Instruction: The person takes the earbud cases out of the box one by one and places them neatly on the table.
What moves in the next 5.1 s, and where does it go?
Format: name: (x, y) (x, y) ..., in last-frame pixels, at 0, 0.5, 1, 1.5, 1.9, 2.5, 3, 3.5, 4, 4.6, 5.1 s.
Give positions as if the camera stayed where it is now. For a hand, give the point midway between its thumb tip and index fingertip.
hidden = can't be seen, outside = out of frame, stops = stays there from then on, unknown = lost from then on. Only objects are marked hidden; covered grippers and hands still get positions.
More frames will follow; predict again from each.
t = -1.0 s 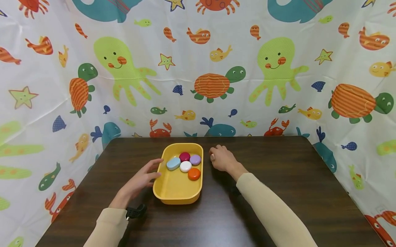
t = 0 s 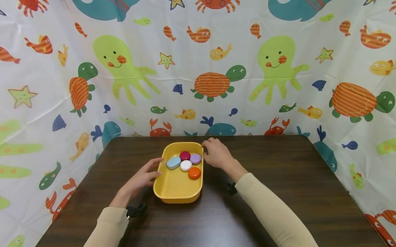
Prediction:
light blue oval earbud case: (174, 163) (174, 163) (174, 163) (174, 163) (174, 163) (171, 165) (171, 167) (170, 172) (170, 178) (174, 178) (176, 175)
right hand: (191, 150) (180, 151) (171, 154) (164, 157) (160, 160) (157, 166) (158, 169) (158, 173) (159, 179) (162, 179) (163, 176)

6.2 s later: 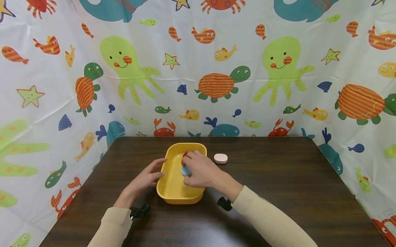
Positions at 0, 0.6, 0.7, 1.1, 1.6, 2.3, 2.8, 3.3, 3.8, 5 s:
light blue oval earbud case: (186, 171) (196, 167) (198, 166) (207, 160) (218, 153) (229, 150) (232, 152) (233, 156) (233, 157) hidden
right hand: (173, 171) (183, 166) (184, 165) (194, 159) (204, 152) (216, 149) (219, 152) (220, 155) (220, 156) (207, 152)

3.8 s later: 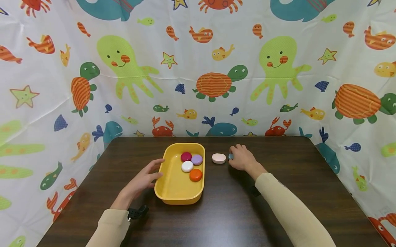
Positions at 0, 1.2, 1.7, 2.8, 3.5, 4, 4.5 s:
right hand: (218, 156) (206, 151) (196, 152) (177, 153) (172, 158) (171, 163) (171, 168)

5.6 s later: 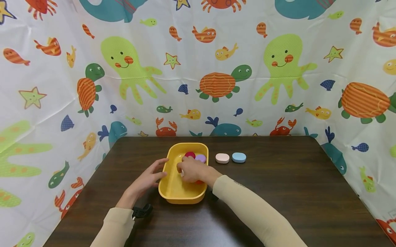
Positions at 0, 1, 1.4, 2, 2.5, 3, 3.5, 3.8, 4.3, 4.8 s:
white round earbud case: (182, 174) (180, 177) (183, 177) (189, 174) (198, 168) (209, 161) (218, 153) (224, 150) (232, 145) (237, 145)
right hand: (170, 175) (167, 179) (170, 179) (176, 175) (183, 170) (192, 162) (202, 155) (207, 152) (217, 147) (222, 147)

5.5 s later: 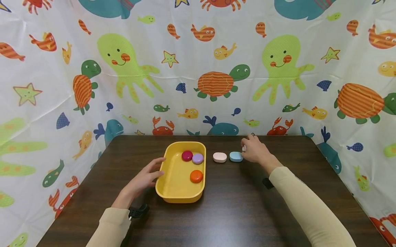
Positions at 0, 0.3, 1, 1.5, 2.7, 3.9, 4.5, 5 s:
white round earbud case: (244, 148) (247, 151) (248, 155) (249, 155) hidden (253, 156) stops
right hand: (230, 150) (232, 152) (233, 156) (234, 154) (223, 150) (199, 160) (191, 163) (182, 165)

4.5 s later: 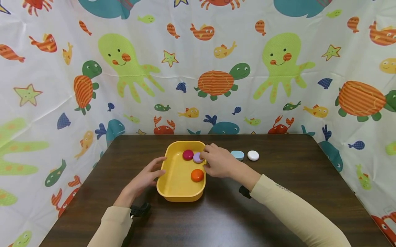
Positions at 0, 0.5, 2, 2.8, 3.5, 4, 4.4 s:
orange round earbud case: (197, 175) (197, 175) hidden (185, 182) (180, 180) (179, 176) (180, 171)
right hand: (191, 163) (182, 164) (176, 177) (172, 182) (167, 181) (165, 177) (167, 173)

